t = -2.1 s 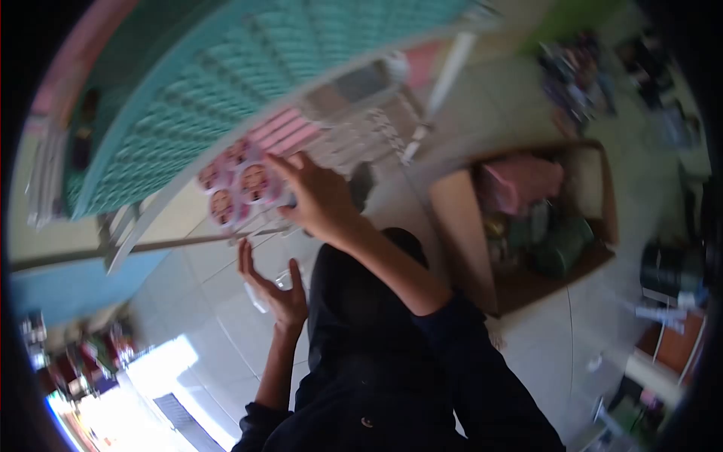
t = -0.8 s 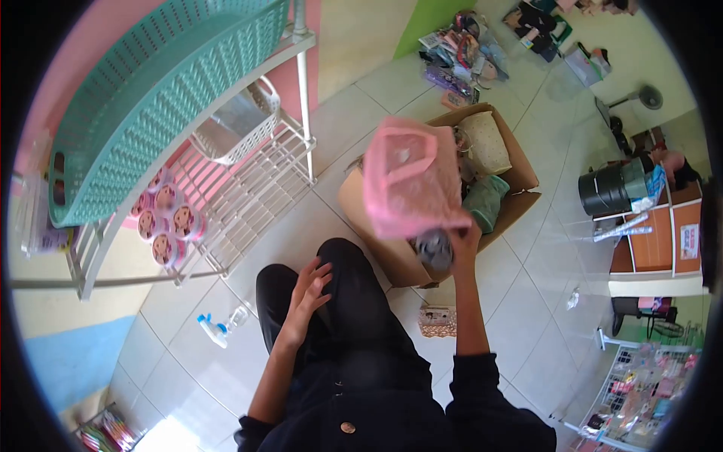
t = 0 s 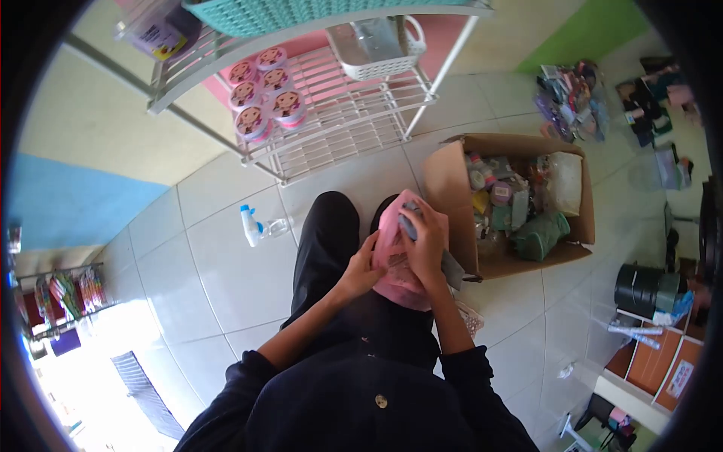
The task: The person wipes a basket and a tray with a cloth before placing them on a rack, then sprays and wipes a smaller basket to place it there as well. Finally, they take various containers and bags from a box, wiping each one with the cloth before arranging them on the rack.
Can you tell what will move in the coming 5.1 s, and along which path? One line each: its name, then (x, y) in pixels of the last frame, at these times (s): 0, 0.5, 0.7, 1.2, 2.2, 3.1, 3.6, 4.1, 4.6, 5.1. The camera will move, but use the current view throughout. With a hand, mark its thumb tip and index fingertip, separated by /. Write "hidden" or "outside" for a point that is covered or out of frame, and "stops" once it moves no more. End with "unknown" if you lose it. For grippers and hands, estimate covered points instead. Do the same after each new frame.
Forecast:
pink plastic bag with handles: (404, 251) (396, 251) (398, 246) (400, 244) (377, 210) (377, 210) (377, 210) (401, 201) (382, 219) (387, 233)
gray cloth: (416, 226) (407, 227) (409, 226) (407, 225) (395, 161) (374, 131) (361, 137) (448, 192) (425, 271) (418, 226)
spray bottle with blue and white nozzle: (261, 228) (256, 219) (290, 197) (319, 174) (277, 207) stops
left hand: (384, 270)/(379, 233) (277, 220)/(255, 210) (299, 208)/(294, 181) (327, 182)/(331, 166) (299, 242)/(297, 246) unknown
right hand: (402, 231)/(402, 213) (398, 233)/(398, 216) (401, 231)/(401, 213) (400, 234)/(399, 213) (403, 133)/(399, 132) (350, 129)/(350, 123) (353, 147)/(343, 138) (470, 179)/(457, 170) (418, 268)/(428, 266) (400, 210)/(409, 217)

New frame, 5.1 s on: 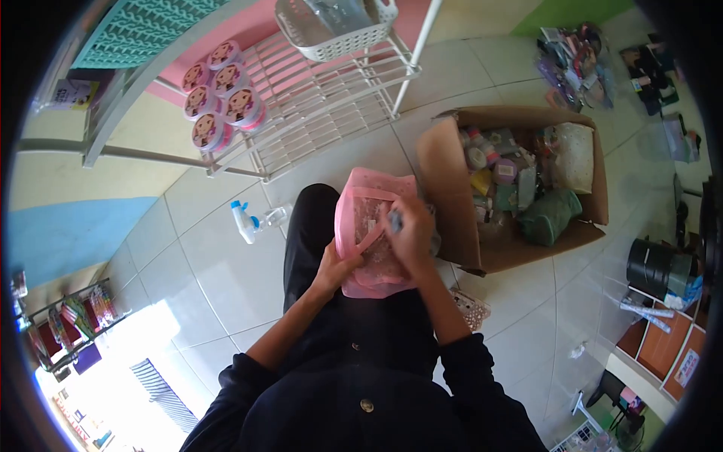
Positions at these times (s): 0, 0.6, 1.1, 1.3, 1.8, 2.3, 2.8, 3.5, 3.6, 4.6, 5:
pink plastic bag with handles: (373, 234) (326, 110) (323, 106) (343, 96) (343, 98) (315, 117) stops
gray cloth: (407, 226) (420, 233) (420, 232) (419, 231) (418, 231) (434, 231) (449, 252) (475, 292) (482, 286) (465, 240) (467, 248)
green plastic bag with handles: (549, 216) (549, 216) (549, 216) (549, 216) (549, 216) (549, 216) (551, 212) (422, 217) (416, 223) (392, 214) (456, 165)
left hand: (362, 259)/(362, 239) (332, 108)/(297, 108) (331, 107)/(296, 93) (348, 91)/(316, 79) (354, 94)/(316, 85) (309, 108)/(303, 103) (319, 149)/(283, 134) (407, 234)/(396, 209) (400, 240)/(389, 214) (385, 231)/(360, 212) (429, 224)/(389, 171)
right hand: (384, 209)/(395, 215) (400, 224)/(408, 233) (401, 223)/(410, 229) unknown

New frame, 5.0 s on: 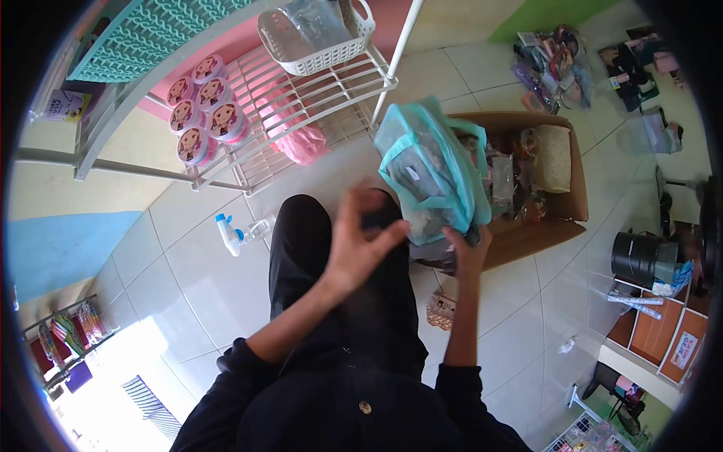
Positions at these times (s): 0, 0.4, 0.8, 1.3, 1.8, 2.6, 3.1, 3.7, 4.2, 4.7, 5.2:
gray cloth: (446, 251) (456, 217) (384, 216) (373, 148) (413, 169) (536, 185) (538, 231) (428, 248) (433, 238) (495, 240) (450, 179)
green plastic bag with handles: (433, 172) (372, 165) (362, 163) (352, 100) (351, 107) stops
pale yellow plastic bag with handles: (552, 157) (552, 157) (552, 157) (552, 157) (552, 157) (559, 155) (472, 198) (382, 242) (272, 154) (262, 127) (263, 141)
left hand: (407, 230)/(368, 180) (355, 200)/(330, 187) (372, 204)/(357, 200) (283, 113)/(267, 112) (284, 122)/(270, 117) (300, 180)/(275, 165) (378, 175)/(396, 170) (366, 258)/(356, 239) (258, 150)/(245, 152) (268, 145)/(243, 141) (304, 212)/(282, 182)
right hand: (441, 232)/(465, 209) (462, 203)/(488, 175) (371, 206)/(392, 186) (358, 127)/(372, 115) (404, 174)/(414, 151) (558, 182)/(561, 189) (515, 236)/(524, 222) (411, 252)/(415, 240) (418, 260)/(423, 253) (518, 246)/(524, 246) (445, 174)/(458, 153)

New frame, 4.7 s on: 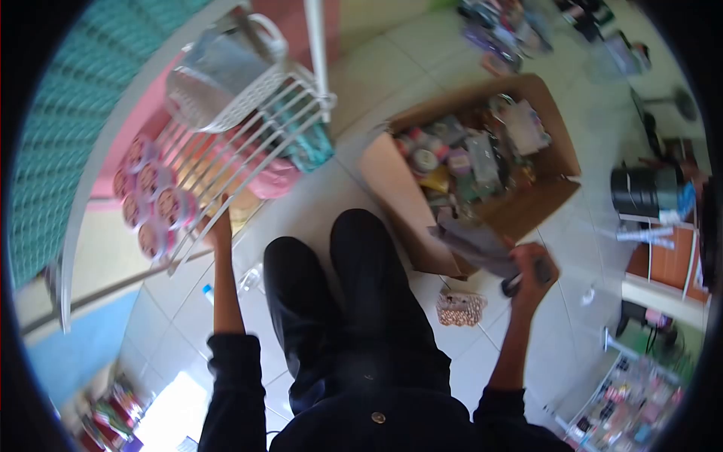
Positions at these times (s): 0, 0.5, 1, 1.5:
gray cloth: (486, 249) (425, 177) (443, 280) (311, 284)
round container with pink cartoon lid: (424, 160) (419, 160) (407, 253) (300, 295)
left hand: (228, 200)/(204, 202) (280, 268)/(248, 247) (426, 298)/(377, 223) (334, 306)/(294, 265)
right hand: (512, 250)/(518, 248) (419, 173)/(426, 146) (444, 242)/(417, 224) (311, 342)/(292, 311)

